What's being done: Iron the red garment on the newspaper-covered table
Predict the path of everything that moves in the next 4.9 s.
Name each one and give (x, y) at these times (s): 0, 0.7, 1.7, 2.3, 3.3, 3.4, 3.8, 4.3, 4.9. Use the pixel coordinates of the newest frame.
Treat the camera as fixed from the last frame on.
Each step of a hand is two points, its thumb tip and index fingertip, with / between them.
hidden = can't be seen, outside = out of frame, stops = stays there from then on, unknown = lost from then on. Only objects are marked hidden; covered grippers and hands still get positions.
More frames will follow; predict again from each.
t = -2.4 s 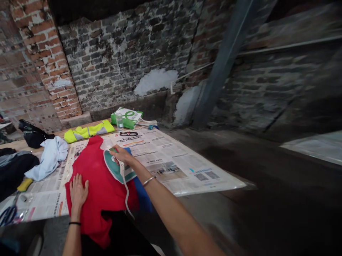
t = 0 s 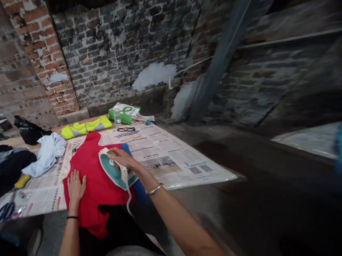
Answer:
teal and white steam iron: (117, 169) (116, 167) (116, 167) (115, 162) (115, 161) (114, 160) (116, 170) (115, 161) (116, 171)
right hand: (106, 155)/(107, 151) (106, 155)/(106, 151) (107, 155)/(107, 150) (105, 148)/(107, 144) (105, 148)/(107, 144) (105, 147)/(107, 143) (106, 157)/(106, 153) (104, 148)/(106, 144) (105, 158)/(106, 153)

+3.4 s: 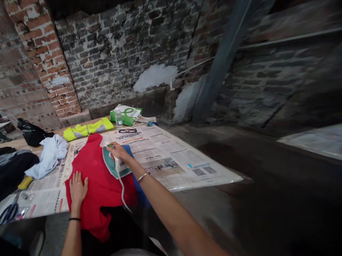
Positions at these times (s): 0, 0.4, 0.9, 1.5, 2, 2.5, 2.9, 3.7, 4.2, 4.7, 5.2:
teal and white steam iron: (116, 162) (118, 172) (117, 163) (118, 173) (117, 164) (117, 173) (116, 168) (116, 172) (114, 166) (117, 174) (114, 164)
right hand: (107, 149)/(109, 145) (108, 159)/(108, 155) (107, 150)/(108, 146) (107, 159)/(108, 155) (106, 150)/(108, 146) (107, 159)/(107, 157) (104, 155)/(106, 152) (104, 160)/(105, 156) (105, 153)/(105, 150) (105, 160)/(106, 156) (103, 151)/(104, 149)

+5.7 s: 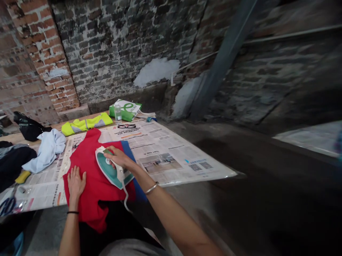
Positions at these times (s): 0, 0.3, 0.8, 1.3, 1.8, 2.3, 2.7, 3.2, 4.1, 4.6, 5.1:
teal and white steam iron: (114, 167) (111, 158) (111, 164) (111, 161) (112, 164) (111, 162) (112, 163) (113, 166) (113, 168) (112, 160) (114, 166)
right hand: (102, 154)/(104, 150) (101, 147)/(103, 143) (101, 151)/(102, 148) (101, 149)/(102, 145) (101, 152)/(102, 148) (101, 149)/(103, 145) (102, 151)/(103, 147) (101, 153)/(103, 149) (100, 154)/(103, 150) (101, 149)/(102, 146) (101, 154)/(103, 150)

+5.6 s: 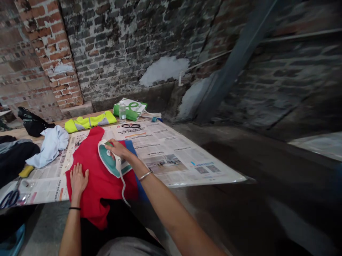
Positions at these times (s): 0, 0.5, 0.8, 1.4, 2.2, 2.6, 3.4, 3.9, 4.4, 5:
teal and white steam iron: (114, 159) (117, 164) (114, 156) (116, 166) stops

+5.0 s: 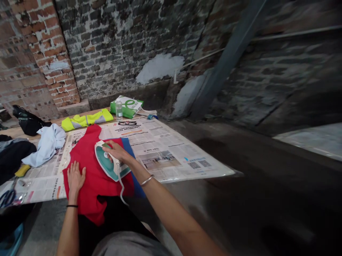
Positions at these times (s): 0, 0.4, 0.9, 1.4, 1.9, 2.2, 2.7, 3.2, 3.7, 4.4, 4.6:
teal and white steam iron: (112, 161) (111, 158) (113, 165) (111, 159) (111, 154) (110, 153) (111, 153) (111, 158) (111, 156) (112, 160) (112, 161)
right hand: (101, 148)/(103, 144) (101, 145)/(102, 142) (103, 151)/(104, 147) (100, 146)/(103, 142) (100, 142)/(103, 139) (100, 140)/(103, 138) (100, 140)/(102, 138) (99, 146)/(101, 144) (101, 143)/(103, 140) (101, 147)/(103, 143) (100, 148)/(103, 143)

